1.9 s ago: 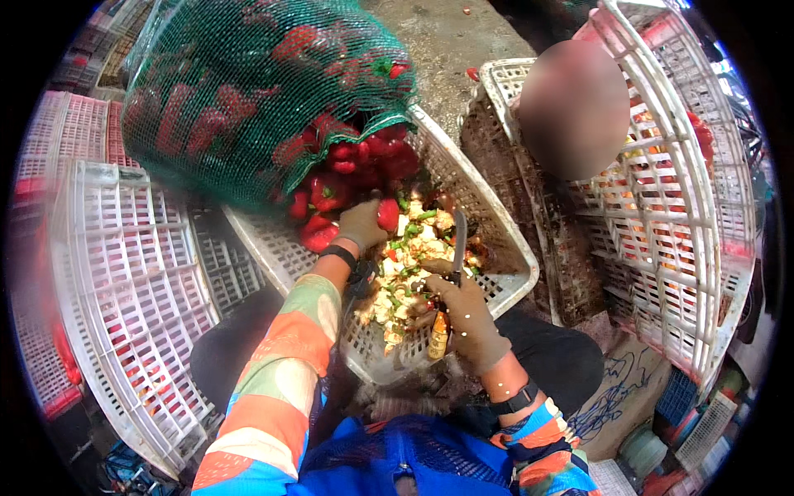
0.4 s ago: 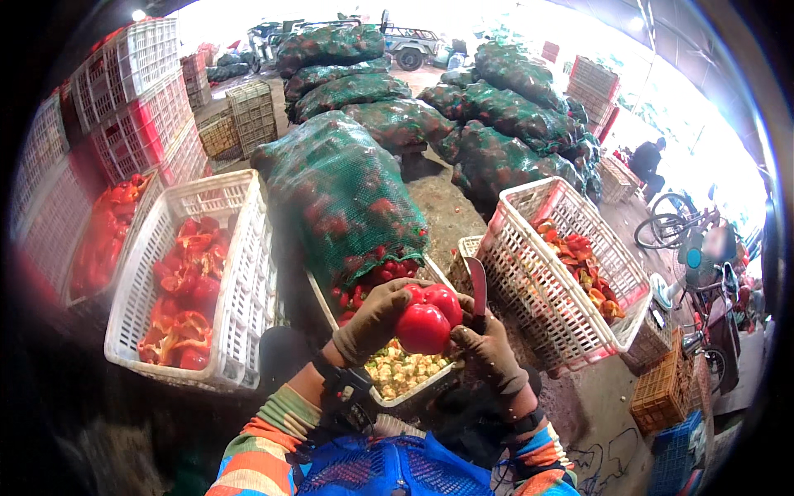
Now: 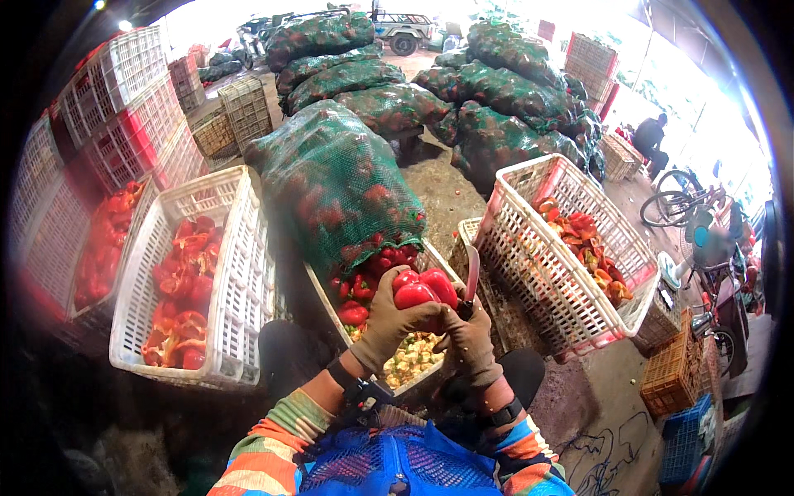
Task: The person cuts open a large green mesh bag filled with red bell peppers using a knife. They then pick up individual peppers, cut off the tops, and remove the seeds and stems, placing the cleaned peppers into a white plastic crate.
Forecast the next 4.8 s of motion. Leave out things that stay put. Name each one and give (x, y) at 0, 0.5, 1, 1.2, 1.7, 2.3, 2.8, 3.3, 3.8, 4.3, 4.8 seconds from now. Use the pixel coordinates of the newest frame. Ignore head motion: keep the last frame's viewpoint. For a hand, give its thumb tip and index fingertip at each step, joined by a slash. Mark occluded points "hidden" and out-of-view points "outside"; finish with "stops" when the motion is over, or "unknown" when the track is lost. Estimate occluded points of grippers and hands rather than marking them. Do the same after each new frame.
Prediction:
curved knife with yellow handle: (470, 285) (463, 304) (433, 317) (417, 313) (451, 281) (460, 304) (394, 301) (391, 299) (449, 303) (453, 274) (453, 306)
red bell pepper: (424, 293) (421, 319) (400, 305) (397, 297) (403, 294) (413, 328) (399, 302) (390, 314) (412, 326) (372, 303) (229, 264)
red bell pepper piece: hidden hidden hidden hidden hidden hidden hidden hidden hidden (408, 311) (419, 323)
left hand: (437, 305)/(412, 271) (419, 304)/(421, 302) (393, 294)/(392, 291) (389, 283)/(389, 283) (387, 279)/(393, 279) (379, 293)/(412, 307) (375, 277)/(400, 290) (380, 281)/(393, 293) (399, 293)/(413, 299) (350, 268)/(383, 282) (200, 261)/(225, 243)
right hand: (438, 308)/(449, 285) (436, 324)/(431, 316) (422, 331)/(423, 335) (413, 334)/(417, 338) (423, 307)/(432, 289) (450, 317)/(427, 311) (398, 330)/(404, 294) (390, 339)/(397, 304) (417, 345)/(421, 321) (434, 304)/(434, 282) (429, 321)/(425, 311)

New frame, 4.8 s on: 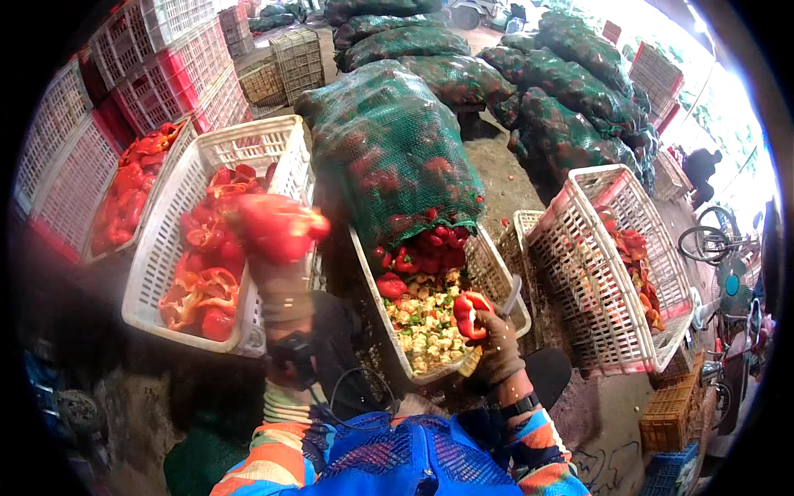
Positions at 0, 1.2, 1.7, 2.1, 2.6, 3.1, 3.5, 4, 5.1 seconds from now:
curved knife with yellow handle: (507, 304) (484, 272) (492, 279) (498, 284) (502, 308) (474, 280) (464, 292) (537, 276) (539, 286)
red bell pepper piece: (470, 315) (481, 293) (490, 294) (420, 272) hidden hidden hidden hidden hidden
red bell pepper: hidden hidden hidden hidden hidden hidden (422, 291) (483, 283) (480, 299)
left hand: (244, 221)/(276, 203) (479, 291)/(478, 279) (447, 285)/(451, 270) (415, 264)/(420, 257) (397, 244)/(394, 256) (384, 302)/(380, 298) (431, 289)/(426, 286) (488, 281)/(483, 264) (471, 282)/(487, 287)
right hand: (481, 315)/(478, 303) (482, 305)/(497, 288) (500, 299)/(508, 294) (470, 293)/(470, 288) (494, 301)/(484, 299) (464, 301)/(458, 310) (455, 299)/(453, 300) (510, 294)/(509, 290) (506, 300)/(500, 292)

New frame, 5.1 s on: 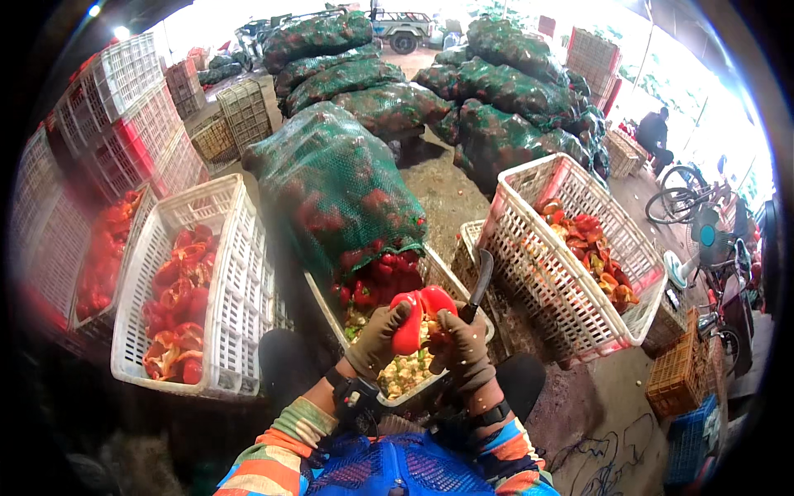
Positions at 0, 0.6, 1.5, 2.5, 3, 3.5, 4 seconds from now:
curved knife with yellow handle: (476, 291) hidden hidden (462, 287) (450, 340) (434, 342) (473, 306)
red bell pepper: (419, 315) (414, 306) (402, 289) (136, 286) hidden hidden hidden
red bell pepper: hidden hidden hidden hidden hidden (376, 273) (433, 321)
left hand: (404, 300)/(427, 303) (385, 293)/(408, 297) (369, 289)/(386, 289) (193, 278)/(226, 238) (380, 289)/(381, 295) (385, 266)/(369, 269) (427, 317)/(423, 303)
right hand: (444, 311)/(440, 304) (421, 332)/(428, 311) (435, 332)/(445, 318) (441, 282)/(424, 279) (443, 341)/(434, 342) (423, 347)/(416, 351) (455, 321)/(455, 311)

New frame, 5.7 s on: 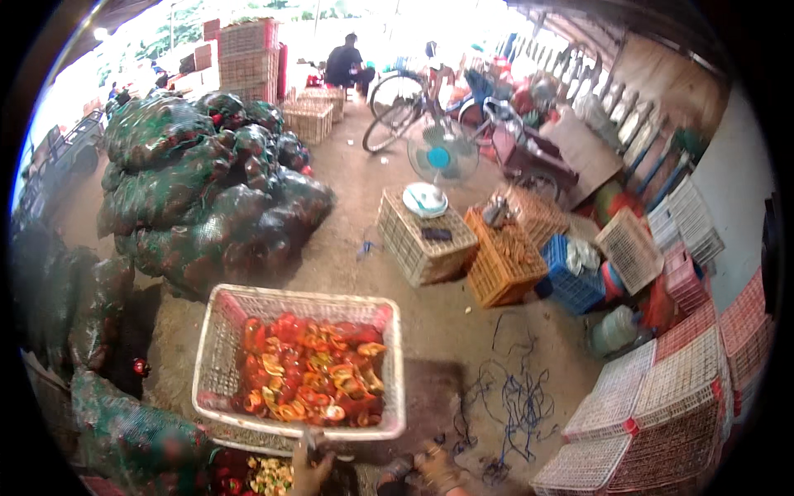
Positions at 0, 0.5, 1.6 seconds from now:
curved knife with yellow handle: (311, 443) (308, 406) (309, 327)
left hand: (335, 456)/(324, 440) (333, 430)/(321, 428) (345, 332)/(335, 337)
right hand: (415, 457)/(418, 449) (589, 387)/(589, 376) (474, 261)/(478, 244)

